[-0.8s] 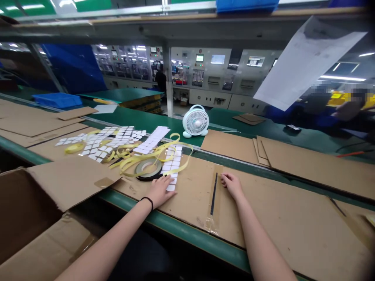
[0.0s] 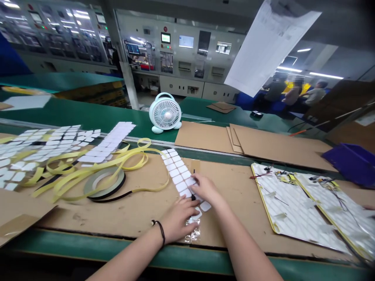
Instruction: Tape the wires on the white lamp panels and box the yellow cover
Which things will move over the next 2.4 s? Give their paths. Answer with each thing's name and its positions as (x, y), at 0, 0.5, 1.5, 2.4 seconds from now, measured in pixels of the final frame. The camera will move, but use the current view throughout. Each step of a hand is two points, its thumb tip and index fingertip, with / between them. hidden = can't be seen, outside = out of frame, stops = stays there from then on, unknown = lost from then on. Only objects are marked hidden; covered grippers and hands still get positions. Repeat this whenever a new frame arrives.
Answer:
left hand: (196, 222)/(201, 212) (168, 203)/(166, 194) (170, 200)/(174, 200) (171, 200)/(174, 204)
right hand: (192, 187)/(189, 178) (177, 196)/(180, 181) (173, 197)/(178, 203) (173, 201)/(176, 206)

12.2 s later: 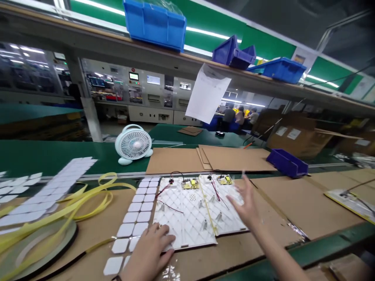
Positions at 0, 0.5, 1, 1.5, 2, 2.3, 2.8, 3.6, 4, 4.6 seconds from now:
white lamp panel with circuit board and wires: (183, 212) (167, 224) (160, 223) stops
white square sticker: (252, 171) (208, 219) (197, 202) (189, 190) (190, 192) (190, 192) (190, 192) (190, 192) (186, 188) (175, 196)
white square sticker: (279, 155) (243, 170) (216, 182) (219, 184) (221, 200) stops
left hand: (170, 248)/(175, 241) (148, 271)/(153, 262) (190, 203)/(190, 203) (187, 198)/(187, 198) (191, 206)/(186, 199) (191, 205)/(185, 198) (192, 206)/(186, 199) (191, 205)/(185, 198) (186, 200)/(183, 196) (169, 209)/(173, 200)
right hand: (231, 194)/(246, 175) (206, 220)/(219, 201) (204, 202)/(215, 184) (219, 180)/(223, 185) (219, 191)/(223, 195) (219, 193)/(223, 196) (219, 193)/(224, 196) (219, 197)/(226, 195) (223, 199)/(225, 193) (178, 192)/(182, 196)

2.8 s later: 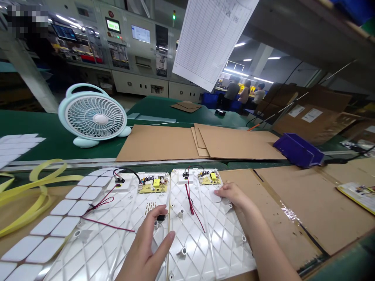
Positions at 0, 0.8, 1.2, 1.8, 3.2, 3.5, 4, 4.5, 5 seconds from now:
white square sticker: (171, 200) (171, 200) (164, 195) (143, 211) (146, 216) (146, 216) (147, 213) hidden hidden
left hand: (170, 230)/(163, 210) (169, 228)/(163, 209) (161, 220)/(160, 206) (125, 240)/(139, 219) (138, 250)/(149, 224) (139, 250)/(150, 223) (140, 247)/(147, 225) (142, 254)/(146, 233) outside
right hand: (215, 192)/(221, 196) (214, 196)/(224, 193) (220, 200)/(223, 192) (148, 204)/(156, 208) (151, 207)/(156, 209) (151, 207)/(157, 209) (149, 203)/(154, 210) (156, 212)/(145, 214) outside

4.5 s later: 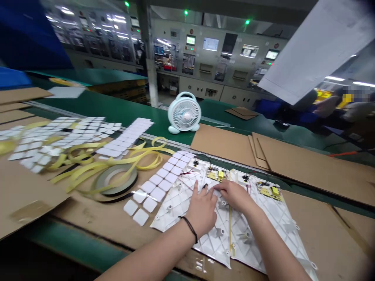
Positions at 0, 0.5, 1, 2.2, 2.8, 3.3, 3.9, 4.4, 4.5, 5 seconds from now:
roll of black tape with yellow backing: (116, 179) (116, 179) (110, 188) (111, 195) (108, 194) (108, 187) (111, 186) (114, 184) stops
strip of black tape: hidden hidden hidden hidden (111, 218) (129, 260) (271, 190) (231, 166) (226, 168) (219, 173)
red and black wire: (185, 178) (185, 178) (185, 178) (185, 178) (185, 178) (185, 178) (192, 169) (208, 181) (207, 181) (204, 185)
left hand: (218, 212)/(219, 201) (118, 209)/(126, 198) (67, 211)/(65, 227) (95, 206)/(109, 186) (106, 209)/(108, 215) (122, 188)/(127, 186) (195, 163)/(196, 167) (206, 181)/(207, 182) (205, 180)/(206, 182) (209, 188)/(206, 191)
right hand: (224, 191)/(214, 189) (162, 212)/(155, 211) (126, 238)/(135, 226) (106, 234)/(105, 239) (122, 215)/(125, 220) (138, 247)/(142, 242) (264, 181)/(254, 177) (216, 184)/(233, 164) (215, 184)/(229, 164) (212, 184)/(218, 167)

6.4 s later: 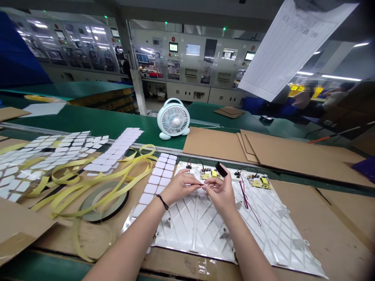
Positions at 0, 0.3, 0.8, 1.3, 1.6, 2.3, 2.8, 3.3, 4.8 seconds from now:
strip of black tape: (221, 169) (221, 171) (254, 170) (255, 174) (237, 173) (230, 174) (230, 174) (236, 173) (205, 164)
red and black wire: (203, 185) (207, 187) (213, 182) (215, 183) (208, 177) (211, 188) (211, 188) (214, 191) (198, 182)
left hand: (200, 187)/(202, 187) (199, 187)/(201, 189) (191, 183)/(193, 184) (191, 181)/(194, 182) (186, 168)/(189, 169) (196, 185)/(198, 186) (194, 184)/(195, 190) (192, 183)/(198, 187) (196, 173)/(197, 172)
right hand: (206, 185)/(220, 165) (219, 186)/(222, 166) (245, 184)/(253, 169) (246, 186)/(254, 170) (231, 186)/(237, 169) (227, 190)/(229, 171) (230, 188)/(229, 171) (253, 183)/(245, 173) (204, 189)/(210, 163)

